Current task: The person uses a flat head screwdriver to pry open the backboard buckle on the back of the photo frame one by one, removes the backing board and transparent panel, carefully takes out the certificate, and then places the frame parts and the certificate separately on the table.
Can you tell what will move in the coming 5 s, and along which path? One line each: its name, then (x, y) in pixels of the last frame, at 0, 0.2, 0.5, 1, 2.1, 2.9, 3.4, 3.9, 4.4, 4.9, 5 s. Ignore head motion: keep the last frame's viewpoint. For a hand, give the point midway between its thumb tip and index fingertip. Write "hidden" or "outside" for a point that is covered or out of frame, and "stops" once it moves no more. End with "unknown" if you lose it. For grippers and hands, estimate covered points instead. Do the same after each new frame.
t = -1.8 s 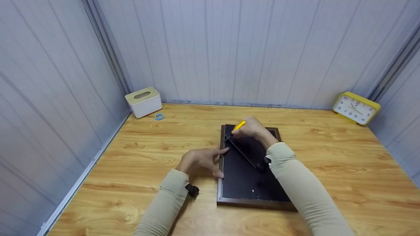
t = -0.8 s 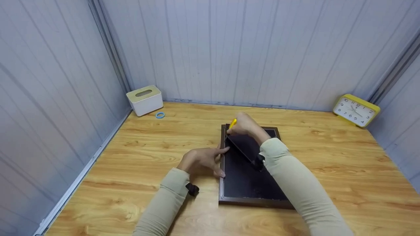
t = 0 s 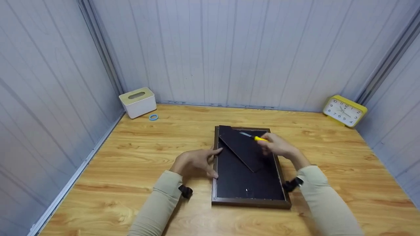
dark brown photo frame with black backing: (249, 163) (248, 164) (248, 164) (246, 164) (248, 172) (246, 171) (249, 164) (254, 164) (261, 165) stops
yellow-handled flat head screwdriver: (257, 138) (272, 142) (275, 151) (275, 143) hidden (287, 160) (286, 146) (287, 143) (294, 145) (280, 128) (271, 129)
left hand: (219, 160) (219, 160) (219, 160) (218, 168) (204, 155) (204, 156) (209, 159) (212, 160) (217, 161) (217, 161) unknown
right hand: (256, 142) (267, 144) (269, 155) (268, 153) unknown

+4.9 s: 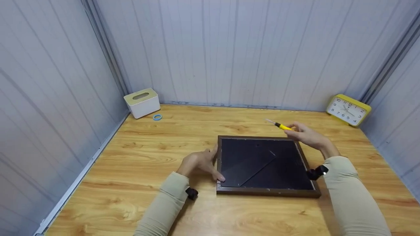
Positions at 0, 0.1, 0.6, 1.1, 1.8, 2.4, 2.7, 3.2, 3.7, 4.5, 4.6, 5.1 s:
yellow-handled flat head screwdriver: (282, 127) (273, 128) (243, 144) (242, 145) (242, 145) (241, 145) (241, 144) (238, 137) (228, 129) (228, 129) (231, 131) (247, 148)
right hand: (282, 130) (274, 130) (245, 145) (243, 147) (243, 147) (241, 146) (240, 145) (235, 138) (224, 133) (226, 134) (229, 136) (249, 150)

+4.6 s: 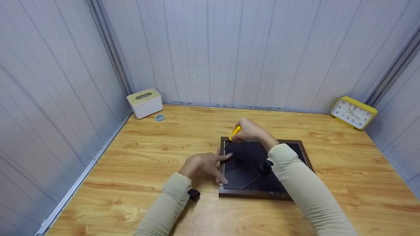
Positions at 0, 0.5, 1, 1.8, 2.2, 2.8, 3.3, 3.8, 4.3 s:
yellow-handled flat head screwdriver: (234, 133) (250, 150) (275, 142) (316, 161) (310, 152) (309, 167) (307, 154) (297, 164) (292, 156)
left hand: (229, 166) (228, 166) (229, 166) (227, 164) (223, 169) (217, 146) (217, 158) (220, 155) (224, 161)
right hand: (232, 138) (251, 152) (274, 145) (308, 172) (306, 165) (301, 170) (299, 159) (293, 168) (287, 160)

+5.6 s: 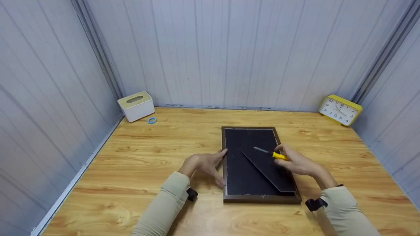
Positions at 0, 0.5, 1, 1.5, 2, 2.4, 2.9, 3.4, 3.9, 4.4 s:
yellow-handled flat head screwdriver: (275, 155) (258, 168) (255, 176) (253, 176) (252, 176) (250, 176) (250, 176) (249, 176) (243, 170) (231, 165)
right hand: (273, 154) (259, 170) (255, 176) (253, 176) (251, 177) (248, 177) (249, 177) (248, 176) (238, 172) (229, 171)

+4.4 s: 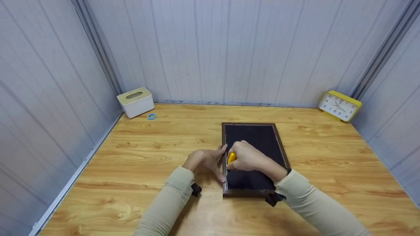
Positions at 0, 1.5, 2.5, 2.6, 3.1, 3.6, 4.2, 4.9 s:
yellow-handled flat head screwdriver: (230, 160) (247, 130) (244, 130) (245, 130) (242, 129) (240, 125) (235, 118) (226, 115)
left hand: (225, 161) (228, 149) (229, 145) stops
right hand: (228, 166) (245, 130) (244, 130) (243, 130) (241, 129) (237, 125) (230, 122) (222, 120)

